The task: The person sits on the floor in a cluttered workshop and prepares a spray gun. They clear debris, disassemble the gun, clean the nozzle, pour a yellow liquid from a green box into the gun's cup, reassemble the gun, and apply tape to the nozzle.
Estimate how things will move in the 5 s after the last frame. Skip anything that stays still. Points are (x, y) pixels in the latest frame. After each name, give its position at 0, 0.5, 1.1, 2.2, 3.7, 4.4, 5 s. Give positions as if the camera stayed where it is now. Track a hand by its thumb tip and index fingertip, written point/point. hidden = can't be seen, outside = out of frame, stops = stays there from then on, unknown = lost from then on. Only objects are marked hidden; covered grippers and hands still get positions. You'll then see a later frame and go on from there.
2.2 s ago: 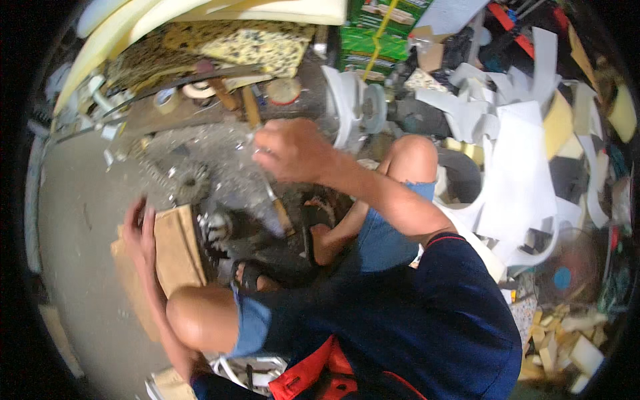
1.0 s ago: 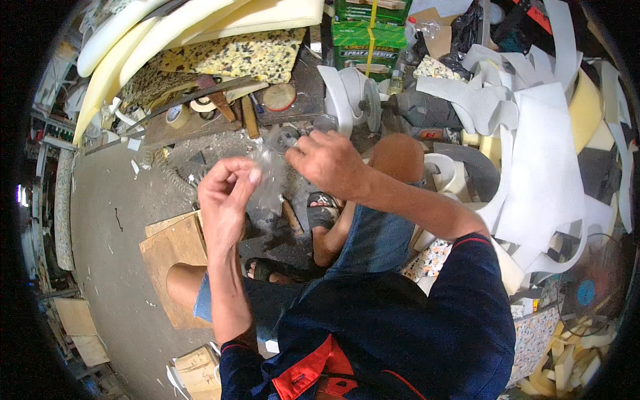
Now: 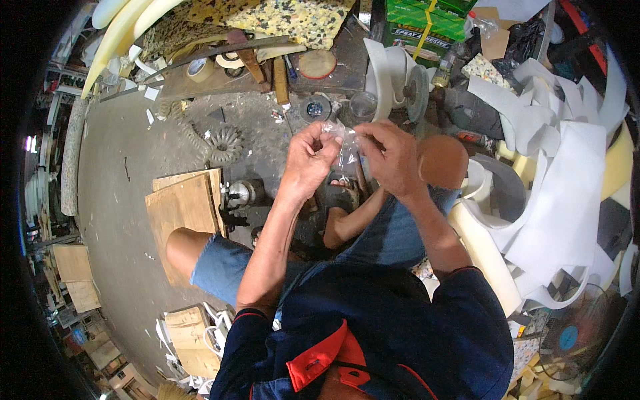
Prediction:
crumpled clear plastic film: (342, 142) (335, 139) (345, 154) (427, 122) hidden hidden hidden
metal spray gun body with lid: (233, 212) (233, 212) (233, 212) (233, 212) (236, 208) (237, 177) (208, 175)
metal spray gun cup: (247, 193) (247, 193) (247, 193) (247, 193) (244, 192) (231, 178) (209, 184)
left hand: (339, 142)/(340, 130) (331, 140)/(332, 132) (339, 146)/(342, 145) (378, 130)/(376, 112) (242, 217)/(239, 220) (214, 216)/(215, 207) (194, 194)/(219, 156)
right hand: (360, 138)/(360, 127) (351, 152)/(353, 144) (350, 162)/(354, 149) (446, 123)/(446, 112) (256, 209)/(245, 179) (242, 192)/(227, 154) (214, 207)/(176, 155)

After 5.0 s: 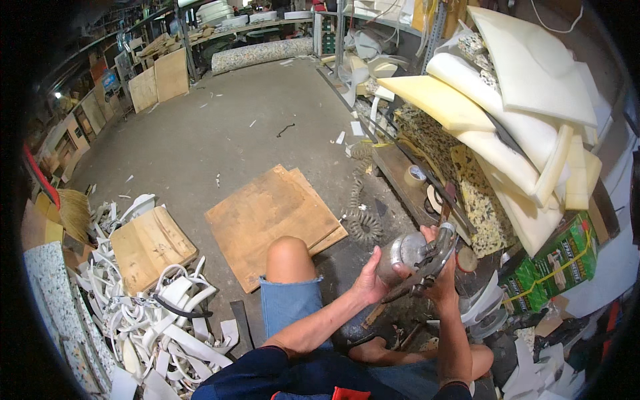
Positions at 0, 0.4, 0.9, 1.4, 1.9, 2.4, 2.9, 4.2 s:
metal spray gun body with lid: (432, 262) (440, 263) (440, 265) (424, 254) (426, 264) (442, 261) (434, 253) (444, 243)
left hand: (377, 244)/(405, 248) (379, 244)/(405, 248) (376, 246)/(407, 249) (369, 242)/(402, 246) (371, 244)/(400, 249) (383, 246)/(410, 253) (375, 245)/(401, 251) (365, 242)/(394, 237)
right hand: (397, 271)/(425, 230) (403, 266)/(434, 233) (405, 264)/(432, 236) (394, 258)/(424, 233) (393, 267)/(420, 240) (399, 270)/(432, 242) (399, 262)/(426, 240) (411, 239)/(426, 232)

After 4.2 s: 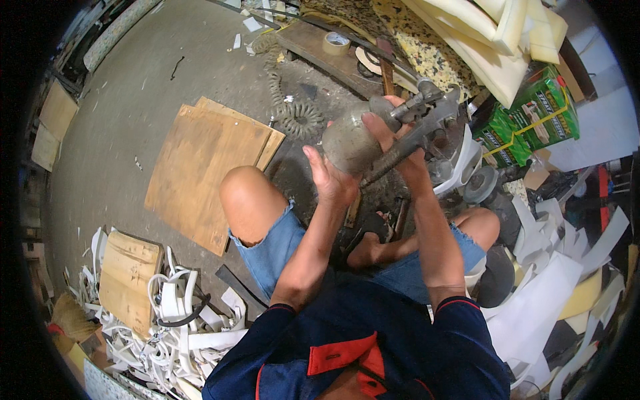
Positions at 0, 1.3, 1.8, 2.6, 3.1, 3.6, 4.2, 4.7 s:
metal spray gun body with lid: (420, 122) (411, 132) (414, 132) (410, 130) (424, 142) (400, 122) (447, 136) (454, 168)
metal spray gun cup: (355, 140) (352, 144) (354, 147) (352, 147) (363, 156) (351, 146) (343, 146) (336, 163)
left hand: (302, 144)/(337, 122) (315, 142)/(340, 131) (318, 142)/(344, 134) (317, 143)/(343, 134) (333, 139)/(365, 137) (322, 135)/(349, 122) (303, 139)/(334, 124) (289, 152)/(320, 134)
right hand: (361, 121)/(377, 104) (357, 128)/(369, 118) (358, 129)/(376, 120) (353, 131)/(374, 118) (360, 155)/(381, 110) (389, 188)/(401, 123) (427, 160)/(432, 147) (426, 212)/(441, 186)

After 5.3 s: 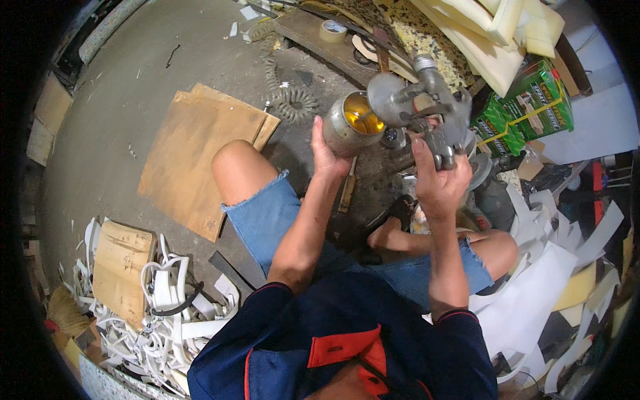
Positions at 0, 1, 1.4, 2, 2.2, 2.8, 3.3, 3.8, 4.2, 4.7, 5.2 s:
metal spray gun body with lid: (432, 110) (378, 79) (366, 74) (377, 102) (351, 127) stops
metal spray gun cup: (353, 124) (318, 126) (316, 126) (283, 129) (263, 123) (281, 109) (350, 109) (423, 116) (459, 125) (452, 102) (416, 80)
left hand: (314, 118)/(344, 108) (286, 122)/(307, 115) (286, 123)/(305, 117) (257, 136)/(269, 128) (243, 133)/(253, 122) (265, 114)/(280, 99) (324, 101)/(337, 94) (411, 104)/(409, 96) (456, 157)/(434, 107) (461, 137)/(439, 86) (427, 115)/(388, 60)
right hand: (415, 140)/(424, 127) (377, 107)/(382, 100) (367, 105)/(374, 96) (387, 114)/(379, 113) (361, 132)/(353, 134) (342, 155)/(337, 159) (379, 155)/(406, 107) (444, 171)/(482, 123) (457, 172)/(490, 131) (559, 91)/(561, 94) (551, 74)/(556, 74)

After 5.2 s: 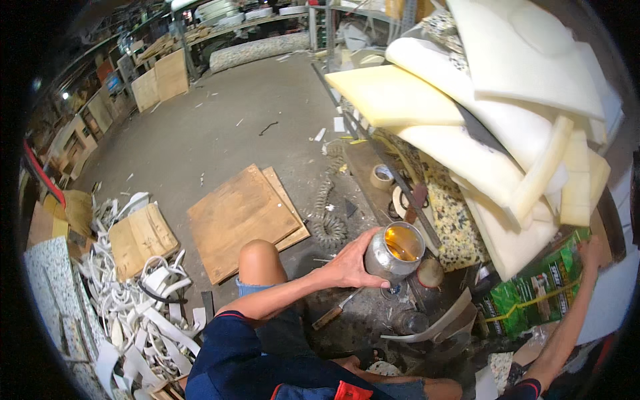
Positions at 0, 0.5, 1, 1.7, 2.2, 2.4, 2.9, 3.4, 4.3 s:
metal spray gun cup: (394, 252) (384, 243) (385, 241) (385, 239) (382, 235) (384, 237) (368, 226) (367, 225) (369, 233)
small red cap: hidden hidden hidden hidden hidden hidden (583, 245) (583, 244) (448, 285)
left hand: (386, 285)/(379, 226) (379, 274)/(370, 221) (380, 273)/(371, 219) (381, 269)/(371, 216) (379, 267)/(367, 214) (380, 267)/(368, 215) (369, 257)/(357, 213) (369, 256)/(357, 212) (368, 263)/(359, 222)
right hand: (586, 243)/(592, 241) (587, 239)/(590, 236) (589, 245)/(593, 244) (588, 236)/(588, 238) (587, 248)/(591, 247) (591, 238)/(597, 240) (587, 242)/(592, 236) (588, 239)/(591, 235) (443, 288)/(456, 281)

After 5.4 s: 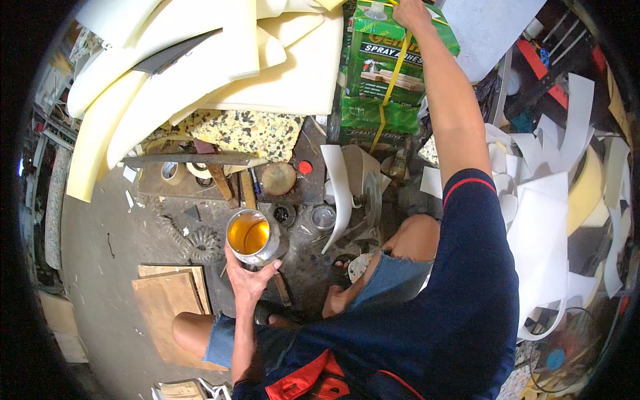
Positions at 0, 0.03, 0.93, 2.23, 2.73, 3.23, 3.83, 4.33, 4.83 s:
metal spray gun cup: (256, 238) (257, 238) (347, 149) (356, 144) (354, 161) (350, 179) (347, 193) (346, 198) (345, 201)
green spray adhesive tin: (395, 52) (395, 53) (407, 49) (414, 74) (417, 90) (412, 110) (404, 127) (401, 133) (399, 138)
left hand: (278, 261)/(237, 231) (279, 260)/(237, 229) (361, 188)/(324, 136) (373, 173)/(328, 139) (372, 189)/(326, 157) (366, 206)/(324, 175) (360, 218)/(323, 188) (359, 221)/(321, 195) (360, 224)/(320, 197)
right hand: (401, 5)/(403, 5) (401, 4)/(403, 4) (399, 17)/(404, 14) (412, 45)/(415, 53) (413, 62)/(417, 75) (411, 91)/(409, 92) (404, 122)/(406, 118) (401, 136)/(404, 133) (398, 147)/(400, 143)

